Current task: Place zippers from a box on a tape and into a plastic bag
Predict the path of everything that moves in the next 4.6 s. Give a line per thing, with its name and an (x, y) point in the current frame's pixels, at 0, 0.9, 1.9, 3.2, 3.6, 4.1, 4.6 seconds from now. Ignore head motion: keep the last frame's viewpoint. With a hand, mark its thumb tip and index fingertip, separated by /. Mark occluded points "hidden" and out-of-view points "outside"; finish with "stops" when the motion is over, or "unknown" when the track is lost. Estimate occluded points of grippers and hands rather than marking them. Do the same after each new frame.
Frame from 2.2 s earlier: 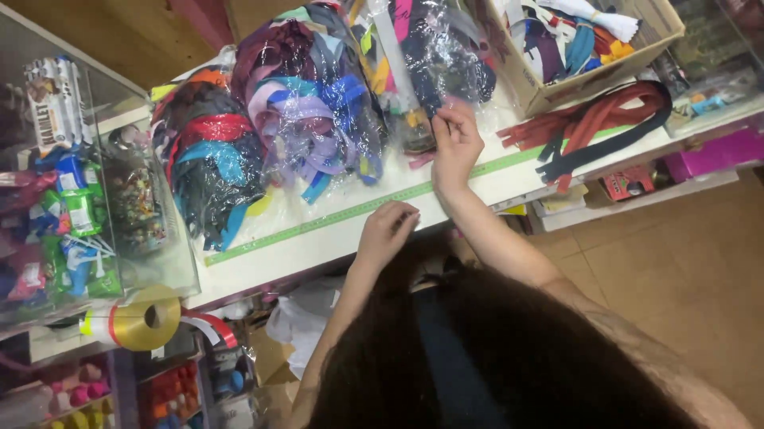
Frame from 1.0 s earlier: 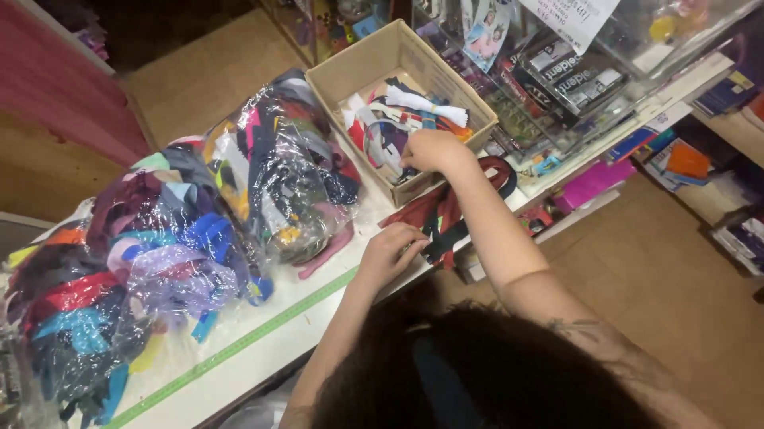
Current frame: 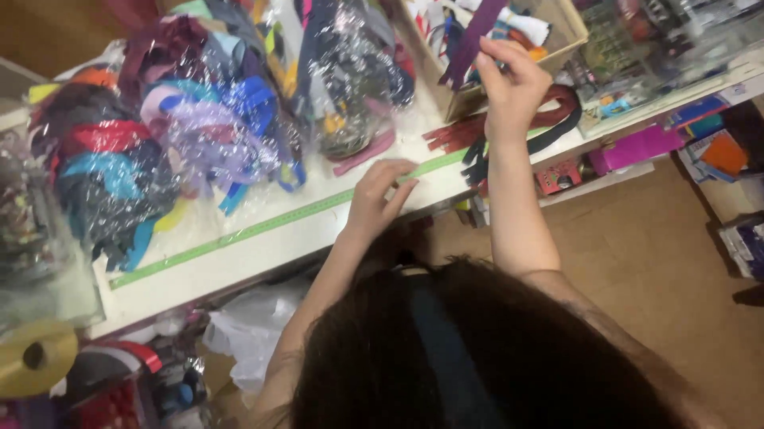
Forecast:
purple zipper: (474, 38) (171, 271) (147, 283) (318, 222) (361, 125) (323, 62) (317, 21)
left hand: (415, 181)/(416, 170) (125, 305)/(134, 295) (154, 311)/(116, 301) (281, 286)/(281, 275) (297, 247)/(300, 237) (312, 234)/(317, 228) (400, 201)/(404, 193)
right hand: (480, 54)/(483, 43) (235, 298)/(216, 292) (182, 305)/(165, 288) (329, 229)/(329, 227) (332, 142)/(337, 126) (316, 102)/(317, 70) (386, 166)/(364, 157)

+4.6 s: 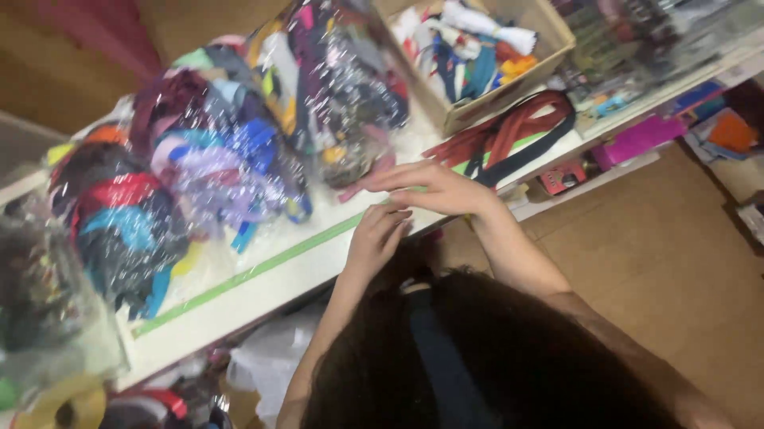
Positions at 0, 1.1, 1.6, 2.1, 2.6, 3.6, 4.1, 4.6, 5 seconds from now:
gray zipper: hidden (467, 19) (371, 204) (245, 303) (169, 342) (222, 328) (355, 216) (339, 144) (293, 104)
left hand: (407, 224)/(410, 216) (438, 145)/(438, 128) (376, 199)/(366, 193) (213, 313)/(210, 314) (141, 375)/(146, 358) (193, 351)/(193, 346) (348, 244)/(346, 238) (336, 204)/(326, 184) (336, 204)/(321, 182)
right hand: (390, 195)/(367, 189) (481, 30)/(473, 30) (389, 199)/(383, 165) (279, 282)/(258, 288) (209, 341)/(198, 340) (249, 327)/(250, 326) (359, 235)/(365, 230) (341, 167)/(357, 135) (300, 133)/(304, 112)

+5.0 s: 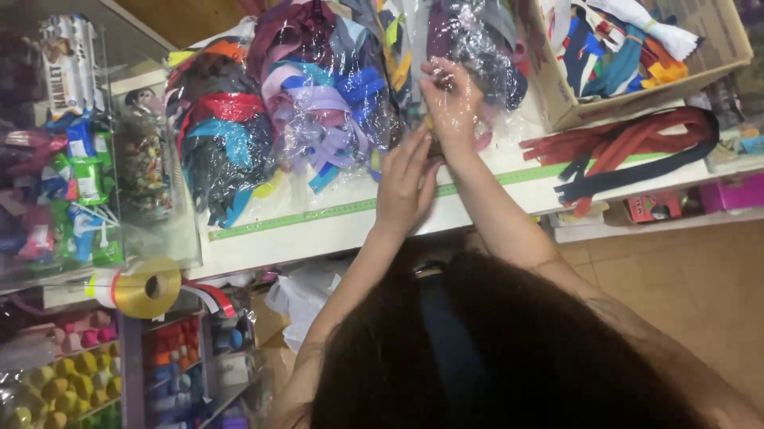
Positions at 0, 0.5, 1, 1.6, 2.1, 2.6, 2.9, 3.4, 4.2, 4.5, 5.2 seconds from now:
gray zipper: (419, 50) (435, 6) (435, 6) (435, 6) hidden hidden hidden hidden hidden hidden hidden
light gray zipper: hidden hidden hidden hidden (561, 49) (349, 209) (284, 230) (254, 233) (269, 236) (295, 243) (454, 127)
left hand: (435, 165)/(431, 138) (517, 172)/(528, 162) (567, 134)/(578, 124) (558, 150)/(572, 142) (450, 195)/(452, 186) (285, 248)/(285, 248) (226, 258)/(235, 246) (242, 264)/(220, 249) (243, 264)/(233, 251) (242, 258)/(253, 258) (404, 213)/(413, 205)
right hand: (418, 83)/(431, 61) (479, 121)/(466, 105) (596, 63)/(573, 27) (564, 82)/(548, 85) (565, 60)/(582, 47) (318, 246)/(323, 250) (311, 240)/(300, 245) (274, 265)/(265, 246) (287, 258)/(281, 244) (307, 262)/(313, 259) (448, 144)/(452, 125)

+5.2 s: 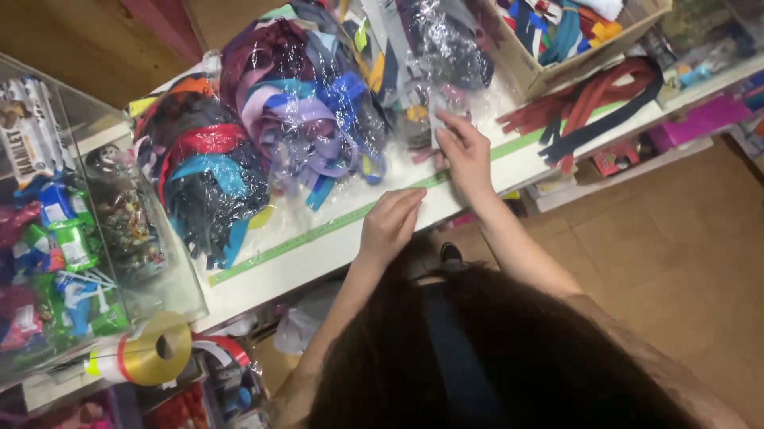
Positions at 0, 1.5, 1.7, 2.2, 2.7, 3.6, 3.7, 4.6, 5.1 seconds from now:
light gray zipper: (436, 119) (428, 33) stops
bright pink zipper: hidden hidden hidden hidden (453, 138) (273, 264) (277, 261) (265, 263) (263, 259)
left hand: (419, 203)/(428, 192) (554, 87)/(566, 59) (552, 93)/(565, 62) (557, 108)/(567, 73) (481, 148)/(443, 114) (251, 293)/(189, 301) (258, 300)/(220, 290) (260, 300)/(214, 291) (264, 299)/(212, 288)
right hand: (441, 132)/(441, 113) (548, 48)/(517, 47) (519, 58)/(504, 55) (524, 21)/(518, 28) (490, 182)/(507, 187) (305, 279)/(299, 271) (301, 285)/(289, 276) (293, 286)/(279, 276) (293, 286)/(279, 270)

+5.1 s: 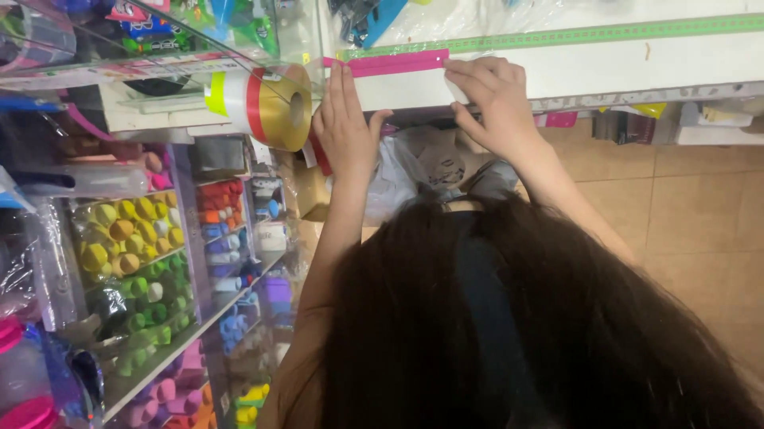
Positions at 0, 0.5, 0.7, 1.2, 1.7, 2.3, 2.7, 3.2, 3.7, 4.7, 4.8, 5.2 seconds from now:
bright pink zipper: (387, 63) (492, 91) (588, 79) outside outside outside stops
navy blue zipper: hidden hidden hidden hidden hidden hidden hidden outside outside (387, 75) (387, 71) (387, 62)
left hand: (392, 110)/(345, 68) (479, 113)/(485, 109) (581, 105)/(588, 99) (724, 55)/(735, 48) outside outside outside outside outside (367, 105)/(345, 81) (365, 99)/(345, 76) (360, 94)/(344, 68)
right hand: (454, 103)/(445, 74) (504, 107)/(503, 111) (612, 76)/(602, 90) outside outside outside outside outside outside (433, 92)/(419, 87) (433, 89)/(420, 86) (443, 83)/(434, 70)

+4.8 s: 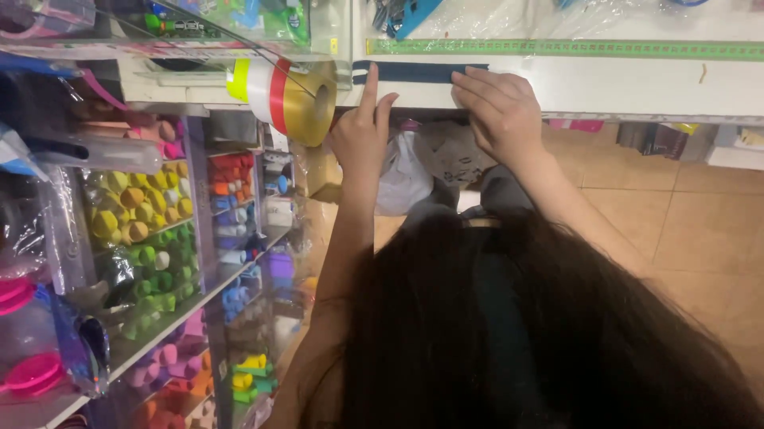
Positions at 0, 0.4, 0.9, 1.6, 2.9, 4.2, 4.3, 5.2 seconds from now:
navy blue zipper: (420, 73) (421, 63) (432, 90) outside outside outside stops
left hand: (392, 96)/(374, 70) (387, 90)/(374, 61) (393, 111)/(393, 98) (745, 109)/(747, 93) outside outside outside outside
right hand: (466, 96)/(454, 92) (478, 91)/(471, 77) (473, 89)/(474, 85) outside outside outside outside outside

